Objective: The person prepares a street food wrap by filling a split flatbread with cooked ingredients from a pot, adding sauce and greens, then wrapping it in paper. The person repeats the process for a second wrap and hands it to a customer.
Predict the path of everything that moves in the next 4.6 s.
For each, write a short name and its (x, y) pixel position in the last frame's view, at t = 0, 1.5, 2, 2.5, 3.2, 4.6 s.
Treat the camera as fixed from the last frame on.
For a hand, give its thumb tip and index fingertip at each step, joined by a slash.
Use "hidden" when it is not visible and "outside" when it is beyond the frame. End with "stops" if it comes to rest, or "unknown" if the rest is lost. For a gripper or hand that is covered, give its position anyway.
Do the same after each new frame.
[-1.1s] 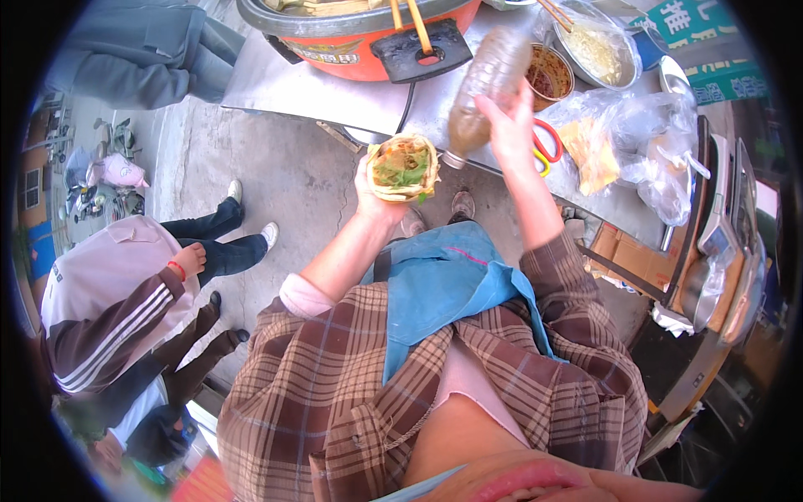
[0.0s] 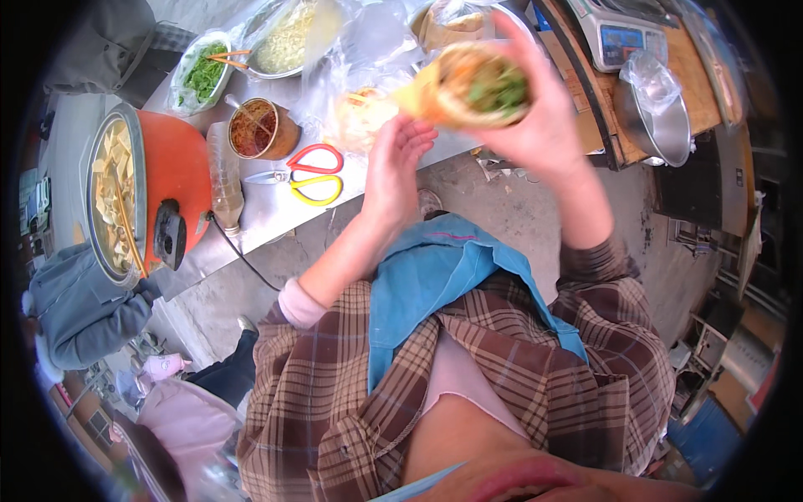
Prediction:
filled flatbread wrap in yellow paper: (470, 88) (502, 57) (519, 58) (513, 54) (506, 48) (496, 77)
small clear plastic bag with handles: hidden (491, 51) (529, 51) (524, 66) (509, 52) (500, 80)
large clear plastic bag: (364, 82) (364, 82) (364, 82) (364, 82) (364, 82) (380, 96)
left hand: (396, 119)/(413, 109) (446, 38)/(453, 42) (484, 42)/(486, 23) (502, 40)/(506, 35) (434, 19)/(438, 19) (379, 162)/(365, 144)
right hand: (463, 125)/(497, 21) (513, 71)/(502, 17) (573, 49)/(561, 53) (515, 73)/(510, 48) (551, 75)/(540, 66) (415, 134)/(404, 132)

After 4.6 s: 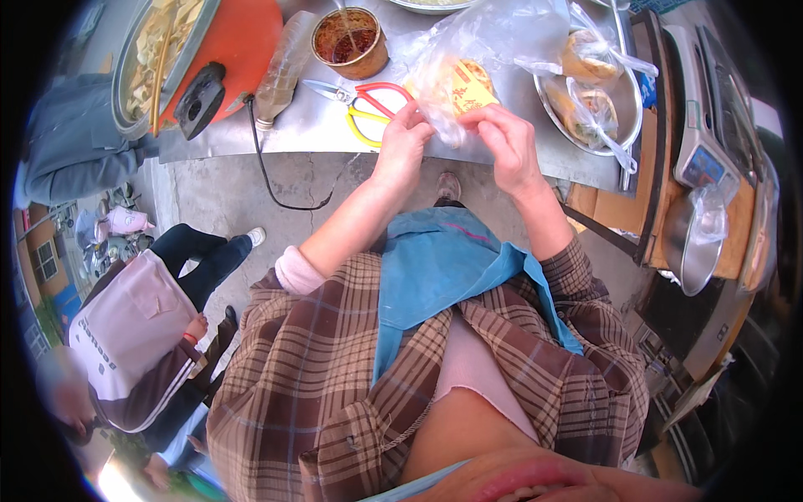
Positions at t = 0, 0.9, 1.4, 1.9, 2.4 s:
large clear plastic bag: (470, 65) (489, 70) (443, 49) (446, 92) (412, 142)
stack of yellow paper sleeves: (464, 88) (460, 100) (436, 69) (386, 77) (337, 71)
left hand: (433, 124)/(427, 100) (468, 130)/(450, 82) (433, 84)/(435, 65) (366, 93)/(369, 60) (296, 88)/(321, 70)
right hand: (487, 119)/(475, 111) (464, 89)/(476, 67) (490, 89)/(494, 62) (488, 40)/(477, 20) (432, 168)/(432, 162)

